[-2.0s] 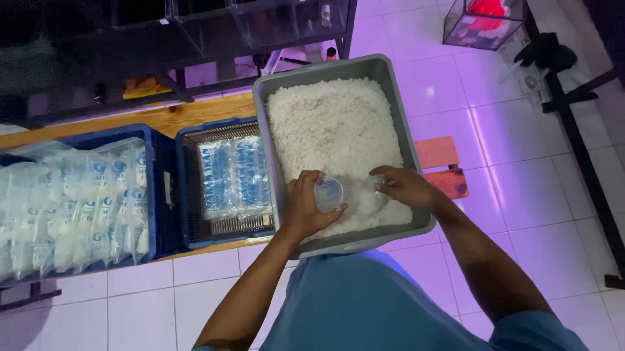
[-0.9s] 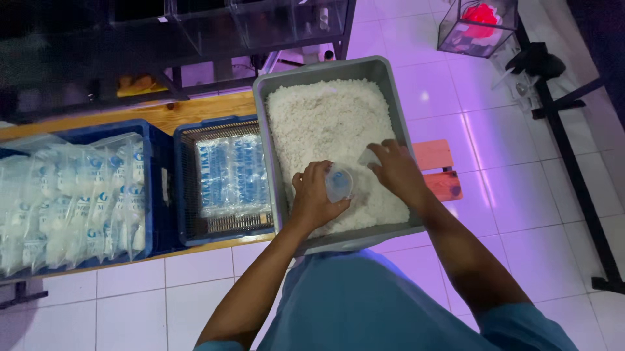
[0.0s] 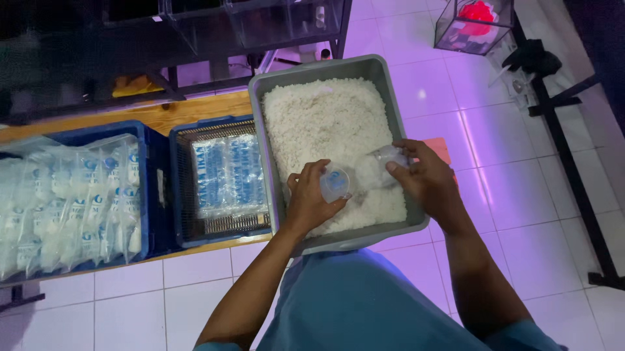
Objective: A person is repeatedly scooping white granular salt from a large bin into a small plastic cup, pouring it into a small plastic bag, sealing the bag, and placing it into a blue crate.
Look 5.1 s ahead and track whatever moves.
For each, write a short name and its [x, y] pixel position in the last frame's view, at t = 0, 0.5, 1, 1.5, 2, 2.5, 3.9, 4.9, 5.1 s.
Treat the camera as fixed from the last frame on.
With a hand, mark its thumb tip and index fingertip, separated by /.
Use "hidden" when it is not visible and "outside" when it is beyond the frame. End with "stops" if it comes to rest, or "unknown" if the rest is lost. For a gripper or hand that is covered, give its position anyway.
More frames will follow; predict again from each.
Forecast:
clear plastic cup: [381, 168] [363, 164] [352, 194] [365, 186] [350, 175] [358, 167] [355, 163] [368, 180] [369, 165]
left hand: [345, 202]/[328, 162] [340, 201]/[326, 164] [338, 202]/[322, 165] [339, 203]/[321, 166] [340, 200]/[323, 165] [336, 202]/[320, 166] stops
right hand: [386, 167]/[396, 146] [362, 173]/[371, 146] [347, 202]/[350, 186] [370, 175]/[373, 167] [354, 185]/[360, 157] [359, 171]/[361, 152] [357, 174]/[359, 150] [377, 172]/[379, 158] [377, 165]/[384, 142]

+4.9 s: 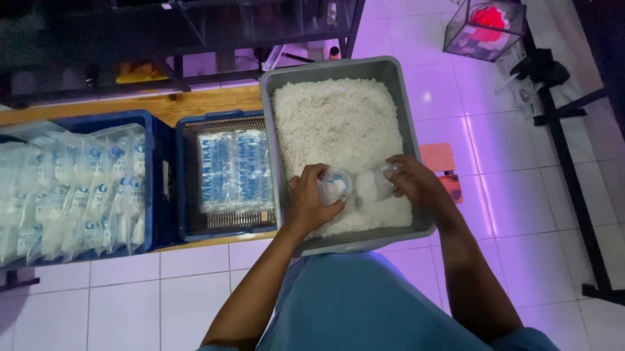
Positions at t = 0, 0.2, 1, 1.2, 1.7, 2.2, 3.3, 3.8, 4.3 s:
clear plastic cup: [377, 182] [382, 168] [357, 172] [348, 192] [359, 193] [350, 185] [353, 196] [338, 185] [364, 178]
clear plastic bag with blue print: [335, 186] [335, 186] [327, 188] [325, 189] [324, 189] [324, 190] [319, 190] [318, 191] [328, 189]
left hand: [342, 204]/[326, 169] [341, 203]/[326, 169] [334, 201]/[317, 170] [334, 201]/[314, 171] [334, 201]/[314, 172] [336, 202]/[317, 171] [331, 201]/[308, 173] [333, 203]/[311, 173] [335, 204]/[318, 176]
right hand: [387, 175]/[389, 161] [390, 169]/[398, 146] [355, 177]/[356, 157] [342, 198]/[344, 182] [368, 183]/[366, 175] [351, 196]/[357, 167] [364, 188]/[360, 177] [344, 198]/[347, 169] [364, 183]/[370, 163]

